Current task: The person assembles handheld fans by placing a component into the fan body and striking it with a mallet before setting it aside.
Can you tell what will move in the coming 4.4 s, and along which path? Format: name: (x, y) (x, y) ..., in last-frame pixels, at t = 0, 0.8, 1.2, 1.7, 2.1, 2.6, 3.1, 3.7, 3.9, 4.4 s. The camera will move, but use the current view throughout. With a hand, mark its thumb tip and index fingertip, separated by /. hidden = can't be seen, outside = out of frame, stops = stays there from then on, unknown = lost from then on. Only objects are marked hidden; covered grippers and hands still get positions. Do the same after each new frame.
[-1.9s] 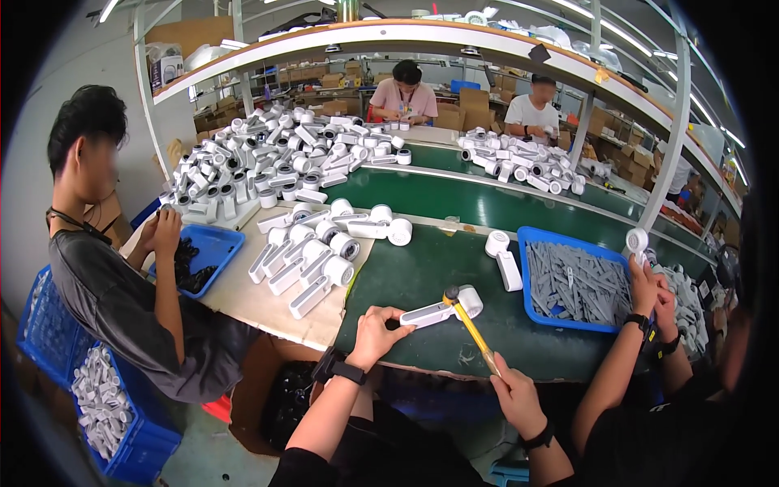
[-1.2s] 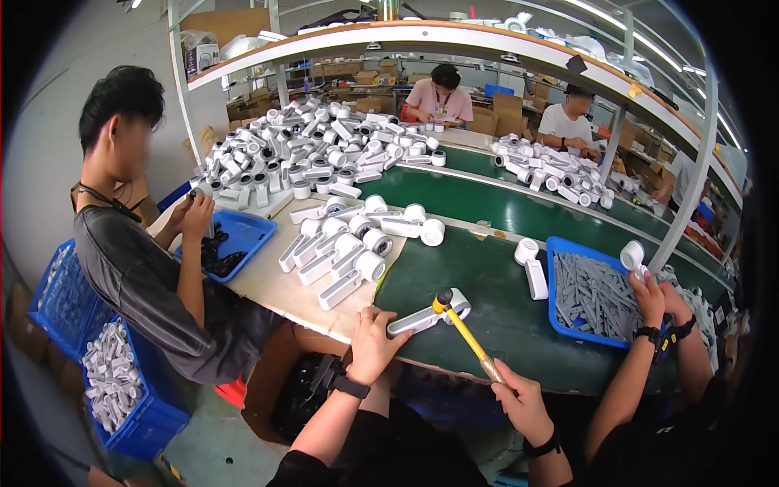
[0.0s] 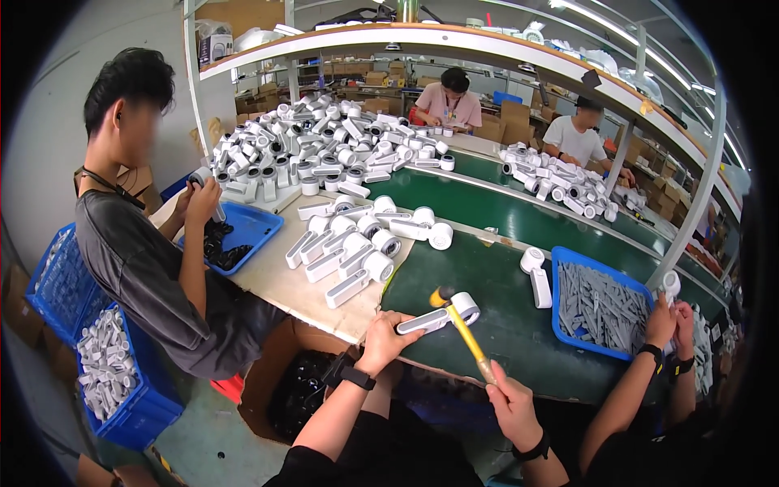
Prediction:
yellow-handled mallet: (467, 337) (482, 346) (523, 353) (542, 377) (516, 363) (497, 348) (505, 343) (506, 347) (519, 339) (489, 343)
white handheld fan: (436, 319) (416, 282) (388, 273) stops
white handheld fan: (538, 280) (538, 280) (538, 280) (531, 279) (512, 306) (477, 324) stops
left hand: (420, 333)/(411, 321) (403, 297)/(405, 285) (463, 289)/(459, 279) (531, 297)/(510, 290) (486, 315)/(486, 299) (449, 336)/(446, 319) (450, 339)/(449, 322) stops
right hand: (486, 392)/(489, 365) (498, 399)/(504, 372) (524, 406)/(533, 384) (539, 422)/(549, 401) (520, 415)/(528, 391) (512, 399)/(520, 373) (520, 401)/(525, 375) (525, 401)/(532, 373) (526, 401)/(531, 375) (514, 398)/(518, 370)

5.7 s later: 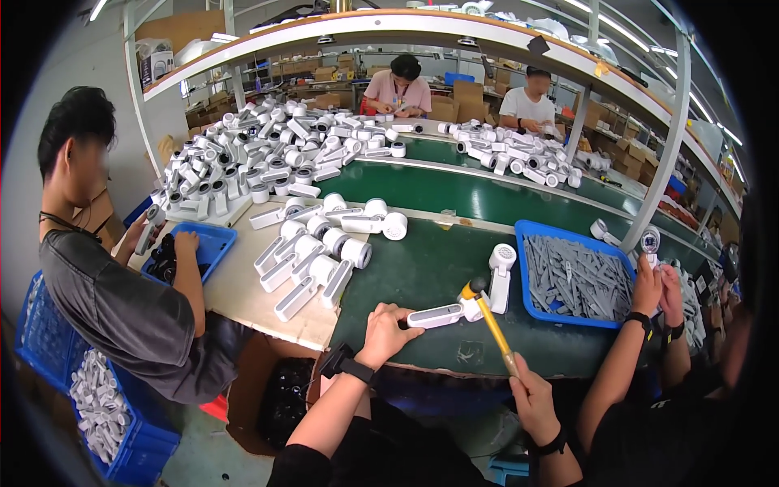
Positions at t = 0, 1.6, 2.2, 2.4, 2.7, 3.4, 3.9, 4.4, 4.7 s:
yellow-handled mallet: (494, 329) (430, 331) (421, 332) (413, 344) (404, 350) (441, 322) (442, 322) (517, 329) (528, 341)
white handheld fan: (447, 314) (403, 309) (396, 313) (399, 311) (401, 310) (397, 313) (408, 304) (358, 268) (350, 279)
left hand: (419, 331)/(415, 316) (391, 326)/(383, 317) (382, 336)/(371, 327) (383, 337)/(371, 327) (382, 337)/(369, 329) (383, 336)/(371, 327) (395, 319)/(393, 298) (358, 279)/(354, 259) (503, 314)/(489, 276)
right hand: (510, 385)/(513, 359) (468, 373)/(464, 346) (463, 381)/(458, 353) (457, 387)/(451, 359) (452, 389)/(444, 363) (469, 368)/(467, 342) (471, 372)/(471, 346) (523, 380)/(532, 355) (531, 393)/(541, 371)

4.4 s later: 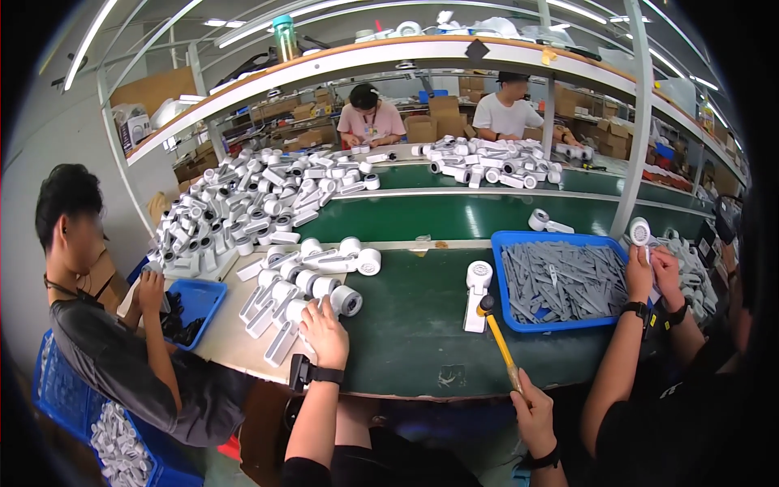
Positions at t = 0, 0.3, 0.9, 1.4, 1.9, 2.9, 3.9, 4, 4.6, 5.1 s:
yellow-handled mallet: (502, 346) (517, 355) (457, 366) (445, 347) (432, 360) (409, 374) (452, 352) (456, 349) (422, 361) (405, 362)
white handheld fan: (476, 298) (479, 296) (410, 339) (406, 342) (407, 342) (411, 341) (408, 344) (406, 344) (374, 353) (377, 353)
left hand: (339, 318)/(332, 299) (488, 332)/(467, 296) (394, 354)/(388, 344) (396, 359)/(386, 353) (398, 358)/(388, 349) (393, 366)/(380, 357) (391, 364)/(380, 354) (390, 365)/(380, 355) (356, 361)/(349, 357) (370, 367)/(360, 358)
right hand: (514, 396)/(521, 369) (526, 407)/(535, 383) (487, 416)/(489, 389) (479, 401)/(477, 372) (475, 401)/(467, 375) (458, 411)/(449, 385) (487, 393)/(482, 366) (489, 391)/(484, 364) (467, 404)/(459, 376) (451, 408)/(443, 382)

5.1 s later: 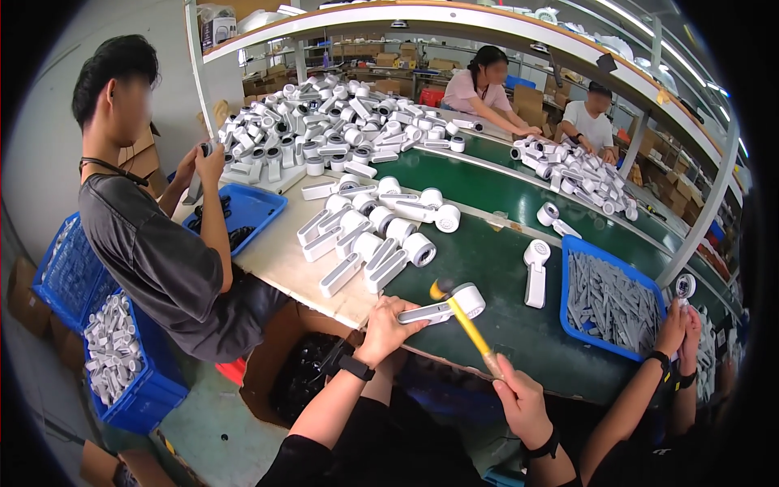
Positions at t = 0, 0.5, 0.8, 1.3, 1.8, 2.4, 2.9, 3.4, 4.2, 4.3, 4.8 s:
yellow-handled mallet: (469, 329) (438, 342) (470, 332) (483, 334) (544, 342) (553, 359) (542, 295) (548, 316) (561, 316) (561, 313) (516, 330)
white handheld fan: (439, 312) (446, 309) (441, 312) (449, 299) (409, 270) stops
white handheld fan: (536, 275) (536, 275) (536, 275) (536, 275) (536, 275) (528, 278) (499, 304) (499, 304) (499, 304) (499, 304) (486, 309)
white handheld fan with open head: (557, 222) (557, 222) (557, 222) (557, 222) (557, 222) (557, 222) (557, 222) (535, 202) (538, 231) (536, 250) (529, 285)
left hand: (424, 324)/(417, 312) (423, 326)/(413, 311) (424, 326)/(413, 313) (437, 311)/(436, 289) (451, 274)/(462, 251) (514, 315)/(520, 298) (484, 299)/(483, 281) (514, 233)/(518, 226) (525, 257)/(544, 252) (521, 273)/(543, 267) (461, 326)/(457, 310)
right hand: (496, 388)/(498, 359) (473, 394)/(473, 366) (492, 393)/(496, 365) (503, 389)/(508, 363) (541, 399)/(552, 375) (546, 412)/(557, 389) (542, 354)/(550, 326) (549, 366)/(551, 347) (555, 366)/(558, 346) (555, 364)/(558, 343) (525, 384)/(532, 357)

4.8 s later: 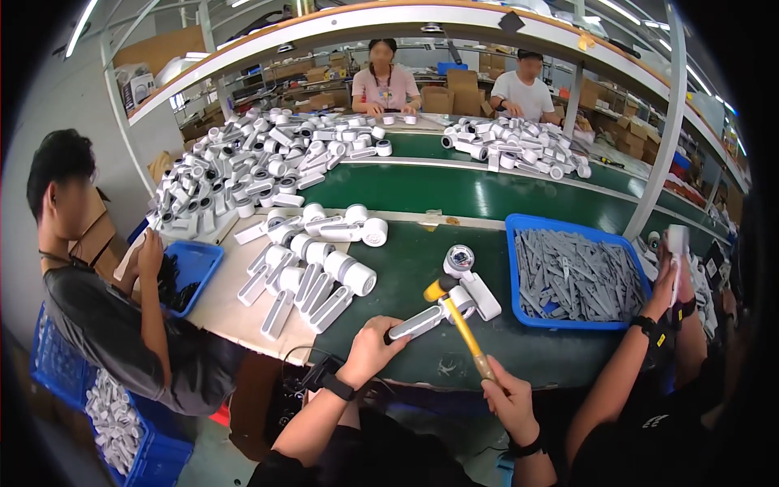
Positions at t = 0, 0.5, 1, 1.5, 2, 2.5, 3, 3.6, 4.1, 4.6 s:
yellow-handled mallet: (465, 332) (476, 330) (451, 345) (430, 353) (421, 365) (450, 354) (463, 348) (424, 339) (404, 355) (401, 357)
white handheld fan: (428, 318) (421, 327) (424, 326) (423, 326) (428, 325) (422, 330) (408, 334) (383, 333) stops
left hand: (407, 340)/(400, 324) (401, 347)/(397, 333) (405, 348)/(399, 333) (406, 349)/(397, 335) (405, 350)/(394, 338) (404, 350)/(398, 335) (387, 339)/(389, 325) (370, 349)/(363, 337) stops
right hand: (487, 385)/(489, 356) (488, 402)/(493, 371) (479, 407)/(481, 376) (465, 411)/(465, 381) (460, 416)/(457, 387) (480, 405)/(481, 377) (484, 405)/(487, 375) (449, 403)/(449, 371) (441, 408)/(438, 379) (442, 409)/(441, 380)

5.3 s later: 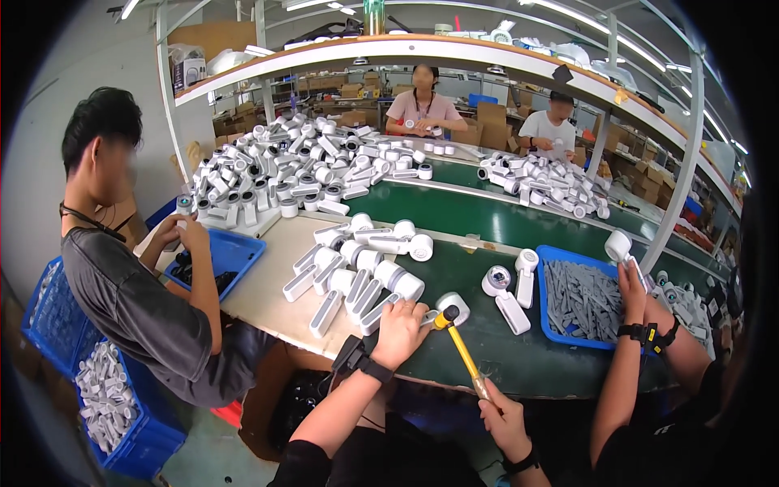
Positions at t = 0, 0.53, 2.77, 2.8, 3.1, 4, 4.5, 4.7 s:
yellow-handled mallet: (464, 352) (472, 364) (504, 363) (499, 365) (489, 349) (456, 362) (469, 362) (485, 357)
white handheld fan: (436, 315) (381, 280) (357, 273) stops
white handheld fan: (526, 279) (526, 279) (476, 328) (471, 331) (455, 337) stops
left hand: (427, 325)/(424, 310) (378, 292)/(375, 277) (452, 347)/(449, 329) (443, 349)/(439, 332) (428, 352)/(422, 343) (433, 354)/(424, 342) stops
right hand: (481, 405)/(485, 379) (486, 414)/(490, 390) (512, 417)/(518, 392) (507, 417)/(514, 392) (503, 407)/(510, 379) (492, 408)/(491, 381) (498, 409)/(500, 383) (511, 404)/(514, 378)

